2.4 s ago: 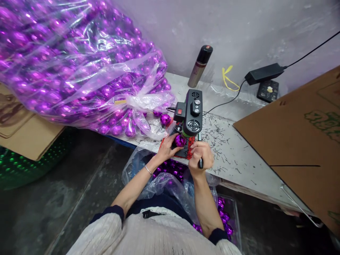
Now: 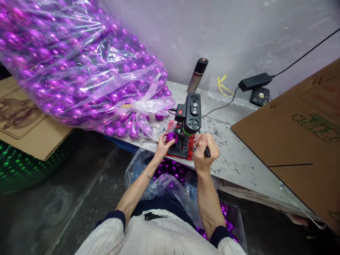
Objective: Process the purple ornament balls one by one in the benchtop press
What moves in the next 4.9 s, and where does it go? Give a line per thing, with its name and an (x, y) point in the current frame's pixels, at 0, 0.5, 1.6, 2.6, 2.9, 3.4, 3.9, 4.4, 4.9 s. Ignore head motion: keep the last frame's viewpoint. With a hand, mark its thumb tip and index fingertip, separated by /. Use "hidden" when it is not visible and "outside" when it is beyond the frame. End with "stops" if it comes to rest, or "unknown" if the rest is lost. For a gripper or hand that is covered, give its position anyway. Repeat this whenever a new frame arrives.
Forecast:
purple ornament ball: (172, 138) (181, 142) (181, 143) (179, 144) (178, 178) hidden hidden hidden hidden
purple ornament ball: (159, 116) (159, 116) (159, 116) (159, 116) (159, 116) (161, 126) (162, 137) (170, 140) (173, 139)
black press lever handle: (207, 152) (205, 154) (195, 160) (206, 156) (200, 158) (198, 159) (198, 158) (202, 156) (207, 151)
left hand: (174, 138)/(170, 133) (183, 149)/(179, 136) (184, 150)/(180, 137) (182, 153)/(179, 140) (180, 183)/(181, 168) (165, 117)/(162, 118) (163, 136)/(162, 128) (168, 137)/(170, 139) (176, 142)/(171, 132)
right hand: (202, 138)/(194, 145) (199, 141)/(193, 148) (193, 151)/(188, 154) (200, 144)/(193, 151) (196, 147)/(190, 154) (195, 146)/(189, 153) (195, 147)/(189, 152) (198, 142)/(192, 150) (201, 137)/(195, 147)

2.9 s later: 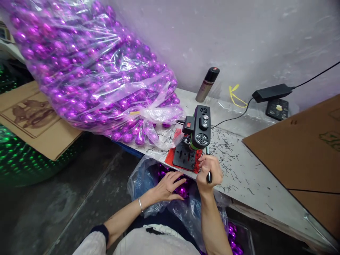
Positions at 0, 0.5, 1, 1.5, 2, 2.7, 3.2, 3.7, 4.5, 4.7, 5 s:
purple ornament ball: (166, 125) (167, 135) (168, 147) (177, 152) (180, 149) (188, 153) (188, 153) (187, 153) (180, 188) hidden hidden
black press lever handle: (209, 176) (206, 175) (206, 173) (210, 171) (216, 167) (211, 173) (203, 176) (203, 173) (212, 171) stops
left hand: (184, 198)/(187, 181) (172, 124)/(169, 125) (169, 146)/(168, 136) (174, 147)/(176, 148) (183, 152)/(178, 141) (190, 159)/(186, 145) (190, 159)/(186, 146) (190, 158)/(187, 146) (182, 169)/(179, 150) unknown
right hand: (205, 162)/(198, 168) (204, 162)/(197, 168) (204, 162)/(197, 167) (208, 158)/(200, 165) (211, 153)/(205, 163) (207, 160)/(200, 165) (200, 166)/(195, 167) (200, 166)/(194, 167) (208, 160)/(200, 167) stops

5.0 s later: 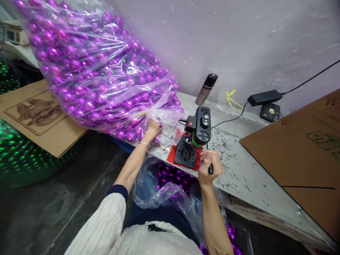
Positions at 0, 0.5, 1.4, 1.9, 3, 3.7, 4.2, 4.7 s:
purple ornament ball: hidden (168, 139) (188, 151) (189, 152) (181, 175) hidden hidden hidden
black press lever handle: (210, 168) (212, 167) (211, 168) (205, 169) (212, 167) (214, 158) stops
large clear bag of purple ornaments: (103, 78) (103, 78) (103, 78) (103, 78) (103, 78) (100, 76) (92, 64) (96, 68)
left hand: (164, 124)/(162, 122) (168, 138)/(167, 130) (191, 157)/(188, 144) (191, 157)/(188, 145) (183, 183)/(180, 165) (129, 134)/(114, 133) unknown
right hand: (207, 155)/(200, 161) (209, 154)/(200, 160) (206, 156)/(200, 161) (203, 161)/(197, 163) (206, 153)/(201, 156) (154, 138)/(155, 133) (157, 146)/(154, 145) (157, 147)/(153, 144)

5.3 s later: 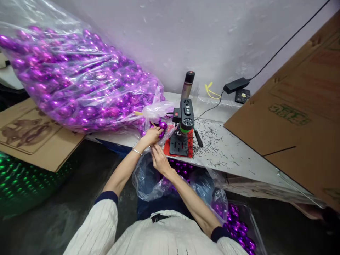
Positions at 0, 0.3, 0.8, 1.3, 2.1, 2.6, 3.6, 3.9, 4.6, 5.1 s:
purple ornament ball: (160, 132) (161, 129) (167, 143) (176, 141) (181, 143) (182, 143) (181, 167) hidden hidden hidden
purple ornament ball: (163, 125) (163, 125) (163, 125) (163, 125) (163, 125) (163, 125) (163, 125) (165, 126) (170, 141) (172, 139)
black press lever handle: (199, 139) (199, 139) (199, 139) (199, 139) (201, 145) (196, 152) (199, 148) (198, 149) (200, 146) (202, 142)
left hand: (159, 135)/(163, 131) (162, 135)/(162, 124) (167, 143)/(167, 141) (180, 145)/(173, 138) (184, 147)/(179, 137) (185, 148)/(180, 138) (186, 178)/(182, 157) (169, 129)/(166, 124) (170, 140)/(167, 137) (175, 141)/(168, 136)
right hand: (153, 155)/(149, 146) (157, 166)/(152, 161) (165, 176)/(159, 173) (169, 177)/(164, 175) (191, 139)/(188, 139) (192, 147)/(189, 151) (195, 139)/(190, 145) (193, 140)/(190, 147) (194, 137)/(190, 143) (196, 132)/(192, 140)

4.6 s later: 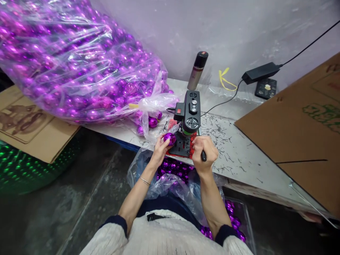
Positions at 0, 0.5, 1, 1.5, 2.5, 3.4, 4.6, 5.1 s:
purple ornament ball: (169, 140) (172, 138) (181, 140) (183, 140) (182, 141) (178, 153) hidden hidden
purple ornament ball: (152, 123) (152, 123) (152, 123) (152, 123) (152, 123) (152, 123) (162, 140) (179, 139)
black press lever handle: (203, 155) (207, 151) (206, 153) (206, 155) (198, 160) (205, 155) (201, 155) (202, 156)
left hand: (169, 139)/(167, 134) (175, 140)/(168, 132) (185, 147)/(179, 135) (186, 146)/(181, 134) (185, 148)/(181, 135) (182, 165)/(179, 148) (164, 139)/(163, 132) (184, 145)/(178, 134)
right hand: (197, 141)/(191, 148) (200, 136)/(195, 146) (200, 138)/(193, 145) (199, 141)/(193, 146) (194, 151)/(189, 154) (201, 141)/(194, 149) (197, 143)/(191, 150) (197, 143)/(191, 149)

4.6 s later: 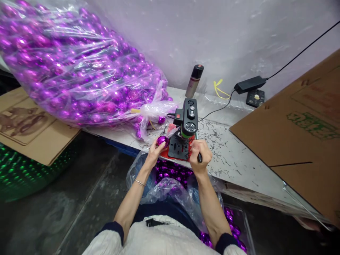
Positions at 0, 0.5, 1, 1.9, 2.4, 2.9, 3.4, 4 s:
purple ornament ball: (162, 142) (178, 143) (180, 143) (181, 144) (181, 144) hidden hidden hidden
purple ornament ball: (161, 120) (161, 120) (161, 120) (161, 120) (161, 120) (161, 120) (165, 129) (170, 139)
black press lever handle: (200, 157) (200, 157) (199, 158) (195, 161) (201, 157) (198, 157) (198, 158) (204, 151)
left hand: (165, 142)/(163, 136) (183, 149)/(177, 138) (184, 151)/(179, 138) (184, 150)/(180, 138) (185, 150)/(180, 138) (165, 134)/(164, 126) (167, 114)/(168, 115) (169, 135)/(168, 131)
right hand: (196, 145)/(190, 152) (196, 145)/(190, 151) (195, 147)/(189, 152) (193, 152)/(188, 155) (198, 144)/(192, 151) (195, 146)/(189, 152) (194, 146)/(188, 152) (198, 137)/(194, 146)

